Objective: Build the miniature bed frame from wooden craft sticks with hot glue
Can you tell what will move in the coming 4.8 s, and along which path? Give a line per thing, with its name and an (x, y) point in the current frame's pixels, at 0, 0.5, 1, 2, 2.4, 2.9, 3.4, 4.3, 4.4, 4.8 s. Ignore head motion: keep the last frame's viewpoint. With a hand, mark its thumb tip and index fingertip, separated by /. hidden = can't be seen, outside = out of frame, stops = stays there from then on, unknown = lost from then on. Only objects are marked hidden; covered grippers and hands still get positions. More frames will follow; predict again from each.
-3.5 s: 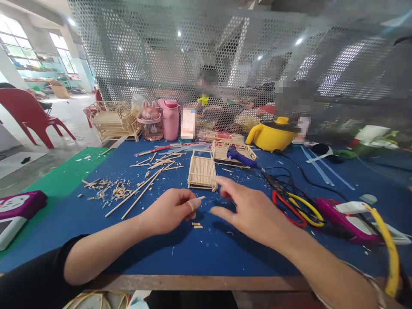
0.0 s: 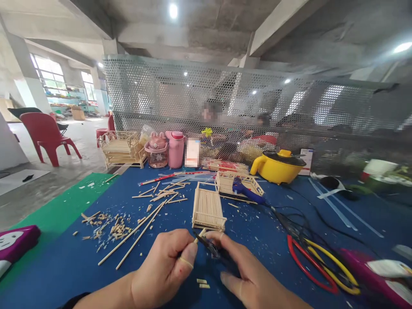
blue-handled cutting pliers: (216, 251) (220, 254) (221, 252) (225, 250) (223, 251) (222, 256) (215, 252) (219, 248) (219, 245) (220, 255)
short wooden stick: (200, 235) (202, 235) (202, 233) (195, 233) (192, 230) (198, 238) (195, 235) (195, 233) (196, 232) (199, 234)
left hand: (193, 239)/(183, 260) (199, 242)/(192, 263) (206, 245)/(196, 258) (195, 236)/(196, 272) (190, 227)/(189, 265) (197, 235)/(195, 273) (200, 234)/(184, 262) (202, 237)/(194, 260) (199, 236)/(194, 261) (198, 239)/(194, 272)
right hand: (222, 273)/(205, 236) (222, 270)/(214, 262) (229, 272)/(216, 255) (235, 273)/(205, 232) (235, 275)/(204, 236) (232, 272)/(206, 256) (226, 269)/(214, 252) (227, 263)/(211, 252) (229, 265)/(212, 255) (233, 276)/(204, 253)

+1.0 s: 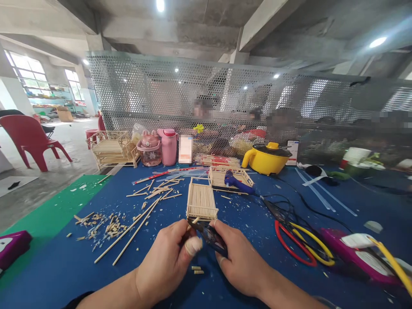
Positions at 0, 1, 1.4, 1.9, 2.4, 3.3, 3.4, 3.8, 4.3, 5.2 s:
short wooden stick: (195, 222) (188, 223) (186, 220) (191, 227) (190, 225) (189, 223) (190, 222) (193, 224) stops
left hand: (198, 233)/(190, 246) (187, 225)/(190, 257) (183, 217)/(183, 252) (190, 224)/(188, 259) (193, 224)/(179, 250) (194, 226)/(189, 248) (192, 226)/(189, 249) (191, 228)/(188, 258) (191, 227)/(188, 255) (193, 230)/(189, 255)
right hand: (221, 256)/(209, 242) (226, 256)/(199, 222) (227, 257)/(198, 226) (224, 255)/(200, 243) (220, 254)/(208, 240) (220, 249)/(205, 239) (221, 249)/(205, 242) (224, 259)/(198, 241) (225, 257)/(198, 231) (220, 254)/(202, 240)

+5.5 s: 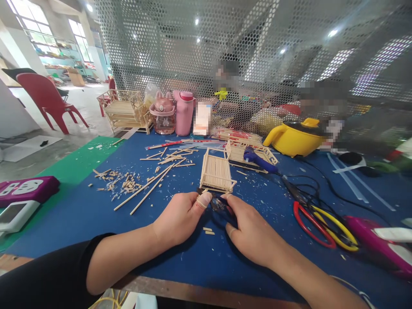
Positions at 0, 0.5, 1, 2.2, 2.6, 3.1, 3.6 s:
blue-handled cutting pliers: (223, 210) (219, 208) (219, 206) (249, 216) (263, 217) stops
red and yellow scissors: (312, 214) (312, 214) (312, 214) (312, 214) (312, 214) (312, 211) (306, 208)
short wooden stick: (205, 192) (206, 194) hidden (210, 195) (205, 206) (208, 208) (208, 208)
left hand: (210, 191)/(199, 215) (210, 196)/(195, 216) (210, 191)/(196, 213) (214, 196)/(218, 197) (206, 207)/(205, 206) (202, 189)/(194, 185) (199, 196)/(196, 198)
right hand: (230, 223)/(218, 205) (233, 219)/(222, 209) (235, 217)/(224, 206) (276, 244)/(253, 204) (273, 228)/(269, 192) (309, 220)/(301, 210) (317, 226)/(310, 206)

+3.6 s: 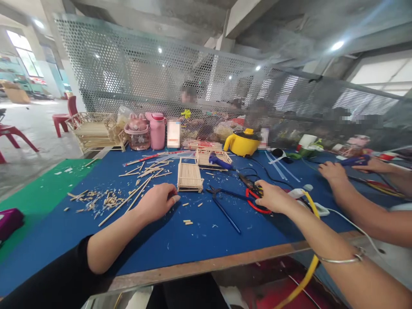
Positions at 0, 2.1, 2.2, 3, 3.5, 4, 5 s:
red and yellow scissors: (254, 191) (263, 187) (259, 188) (247, 191) (251, 200) (206, 197) (204, 203)
short wooden stick: (185, 204) (188, 199) (189, 196) (189, 191) (191, 190) (183, 184) (187, 188)
left hand: (177, 195)/(175, 198) (185, 196)/(191, 193) (187, 196)/(194, 190) (191, 188)/(188, 196) (192, 189)/(190, 204) (182, 185)/(182, 199) (186, 190)/(187, 202)
right hand: (258, 200)/(254, 187) (270, 185)/(262, 184) (265, 189)/(258, 187) (256, 198)/(252, 190) (242, 212)/(239, 188) (197, 210)/(187, 187) (205, 214)/(184, 197)

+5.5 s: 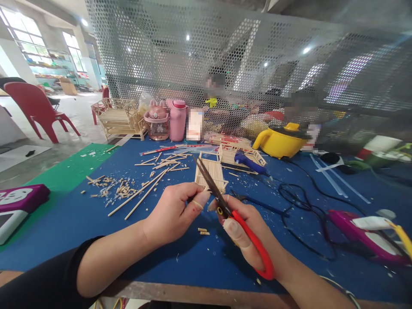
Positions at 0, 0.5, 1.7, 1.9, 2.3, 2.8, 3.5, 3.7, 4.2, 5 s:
red and yellow scissors: (229, 211) (241, 199) (247, 199) (240, 206) (227, 217) (227, 218) (229, 219) (229, 219) (228, 219) (267, 190)
short wooden stick: (209, 191) (216, 209) (216, 202) (204, 187) (206, 186) (208, 188) (210, 191) (211, 192) (206, 191) (199, 209)
left hand: (206, 193)/(201, 207) (218, 213)/(217, 215) (214, 203)/(210, 223) (204, 189)/(206, 208) (206, 187)/(209, 206) (207, 190)/(212, 210) (209, 194)/(213, 211) (209, 195)/(213, 213) (202, 193)/(200, 209) (197, 209)/(194, 213)
right hand: (220, 221)/(211, 212) (219, 205)/(220, 192) (223, 208)/(226, 191) unknown

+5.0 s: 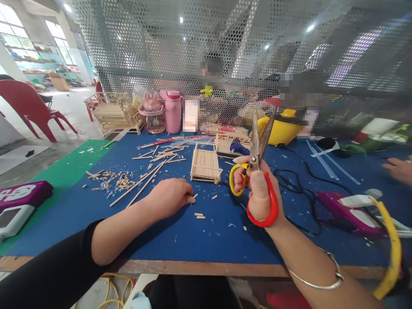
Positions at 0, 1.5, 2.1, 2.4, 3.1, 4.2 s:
red and yellow scissors: (256, 174) (265, 168) (267, 170) (238, 176) (240, 183) (224, 189)
short wooden stick: (195, 196) (200, 196) (219, 188) (215, 180) (213, 181) (202, 171)
left hand: (193, 196)/(190, 200) (197, 194)/(199, 198) (213, 188)/(216, 193) (212, 185)/(211, 186) (215, 178)/(216, 185) (204, 173)/(205, 175)
right hand: (253, 168)/(237, 162) (243, 175)/(250, 166) (241, 177)/(244, 175) (217, 182)/(224, 180) (213, 183)/(219, 187) (212, 204)/(212, 181)

